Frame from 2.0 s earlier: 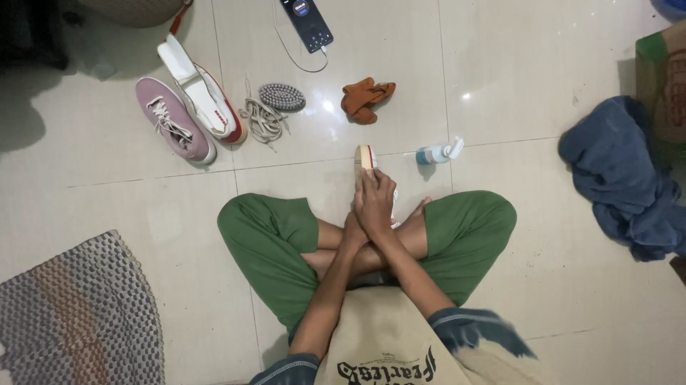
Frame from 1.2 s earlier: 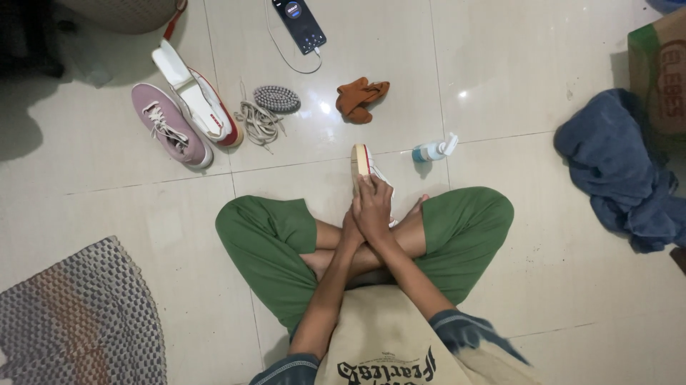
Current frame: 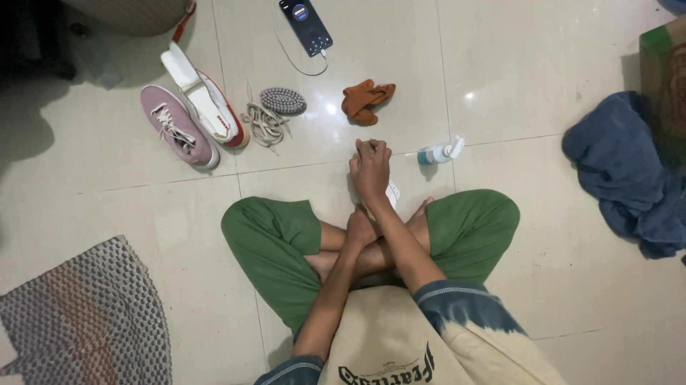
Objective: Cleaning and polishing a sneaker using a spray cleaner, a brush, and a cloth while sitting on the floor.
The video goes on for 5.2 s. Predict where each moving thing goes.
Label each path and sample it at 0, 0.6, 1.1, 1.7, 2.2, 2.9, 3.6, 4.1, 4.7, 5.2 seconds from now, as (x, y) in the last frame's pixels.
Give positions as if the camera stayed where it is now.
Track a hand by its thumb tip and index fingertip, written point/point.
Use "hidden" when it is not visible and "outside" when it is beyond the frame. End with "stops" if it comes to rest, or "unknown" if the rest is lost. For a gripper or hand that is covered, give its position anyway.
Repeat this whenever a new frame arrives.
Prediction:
left hand: (386, 219)/(369, 213) (385, 220)/(371, 218) (380, 219)/(366, 207) (342, 218)/(331, 210) (379, 219)/(364, 214) (381, 213)/(365, 212) (382, 216)/(370, 214) (388, 218)/(368, 212) (385, 220)/(370, 215) (386, 220)/(363, 214)
right hand: (357, 158)/(358, 144) (359, 172)/(360, 157) (357, 186)/(357, 169) (360, 184)/(359, 168) (358, 165)/(356, 145) (362, 166)/(360, 152) (357, 158)/(358, 142) (356, 166)/(356, 149) (356, 179)/(358, 163) (353, 158)/(354, 149)

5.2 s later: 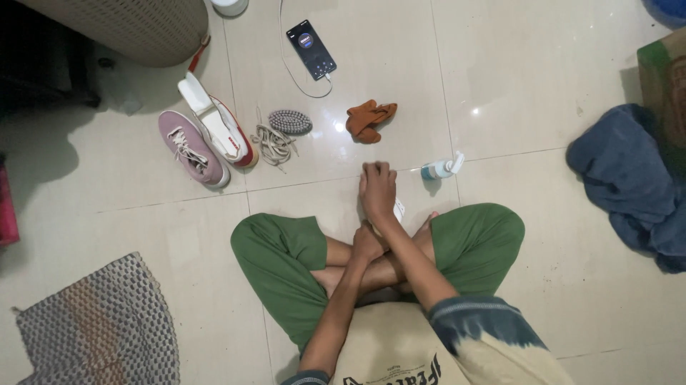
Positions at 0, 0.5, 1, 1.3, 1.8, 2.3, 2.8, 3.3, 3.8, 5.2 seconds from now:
right hand: (363, 176)/(364, 168) (365, 170)/(365, 164) (364, 185)/(365, 177) (368, 162)/(370, 158) (370, 186)/(371, 175) (367, 175)/(366, 163) (374, 160)/(376, 151) (373, 179)/(374, 167) (375, 189)/(374, 177) (376, 178)/(375, 167)

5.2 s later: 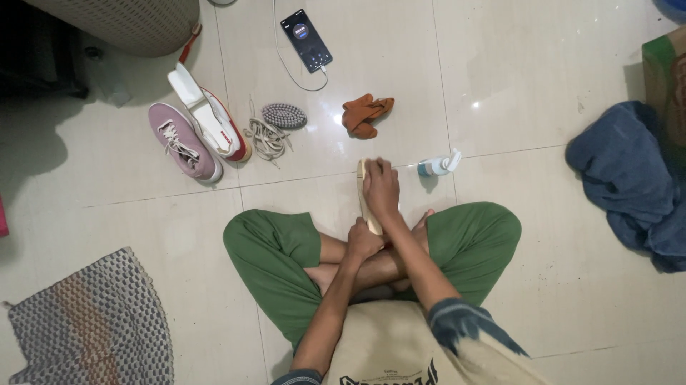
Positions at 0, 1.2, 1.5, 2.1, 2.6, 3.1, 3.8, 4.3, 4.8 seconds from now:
right hand: (368, 174)/(367, 163) (368, 188)/(357, 179) (361, 163)/(353, 155) (358, 157)/(351, 151) (358, 170)/(353, 162) (361, 179)/(360, 166) (363, 180)/(366, 171) (366, 187)/(371, 171) (364, 172)/(366, 159)

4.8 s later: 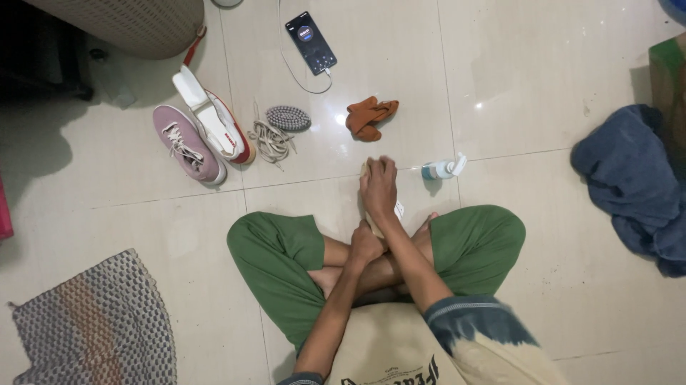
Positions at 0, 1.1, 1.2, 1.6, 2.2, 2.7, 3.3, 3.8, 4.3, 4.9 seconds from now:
left hand: (389, 237)/(372, 228) (389, 231)/(368, 228) (387, 236)/(374, 233) (384, 244)/(373, 240) (380, 245)/(371, 246) (380, 244)/(371, 246) (380, 245)/(374, 249) (379, 245)/(371, 244) stops
right hand: (367, 175)/(368, 162) (364, 213)/(366, 194) (363, 210)/(361, 190) (364, 196)/(365, 171) (360, 193)/(363, 166) (358, 207)/(358, 181) (361, 225)/(358, 197) (358, 187)/(365, 161) (352, 195)/(358, 169) (361, 222)/(362, 194)

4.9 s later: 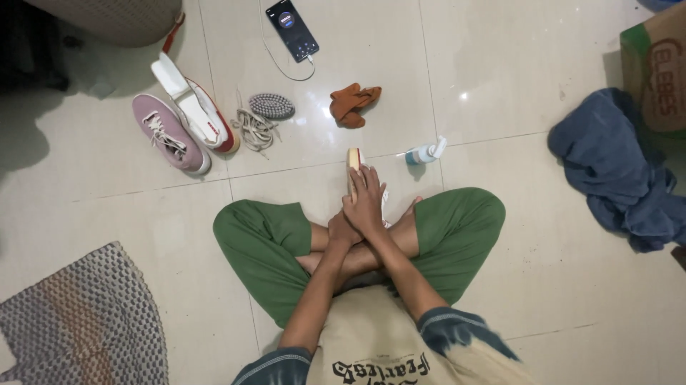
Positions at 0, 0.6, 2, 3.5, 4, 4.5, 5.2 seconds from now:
left hand: (369, 220)/(358, 222) (371, 222)/(358, 224) (376, 227)/(359, 224) (373, 226)/(358, 226) (384, 227)/(360, 224) stops
right hand: (349, 198)/(351, 170) (348, 177)/(356, 152) (348, 164)/(354, 141) (348, 172)/(355, 148) (346, 149)/(355, 131) stops

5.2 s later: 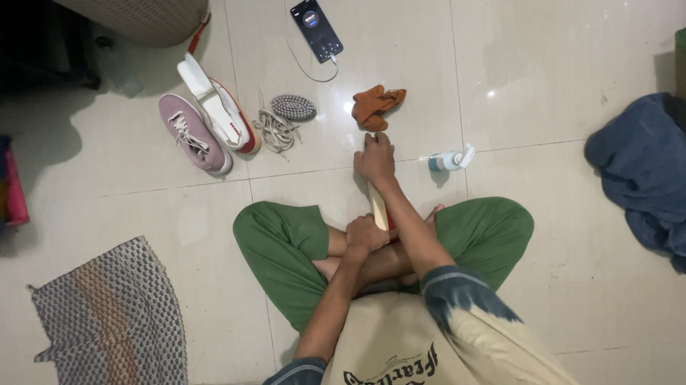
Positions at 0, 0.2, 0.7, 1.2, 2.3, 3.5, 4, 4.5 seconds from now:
left hand: (395, 233)/(375, 229) (386, 232)/(373, 232) (392, 234)/(373, 228) (387, 232)/(373, 230) (379, 226)/(372, 232) (375, 229)/(371, 235) (379, 227)/(374, 232) (380, 225)/(374, 228)
right hand: (360, 154)/(368, 136) (355, 180)/(361, 156) (359, 150)/(368, 131) (358, 158)/(369, 138) (362, 187)/(361, 157) (359, 166)/(360, 142) (361, 196)/(357, 171) (359, 173)/(360, 151)

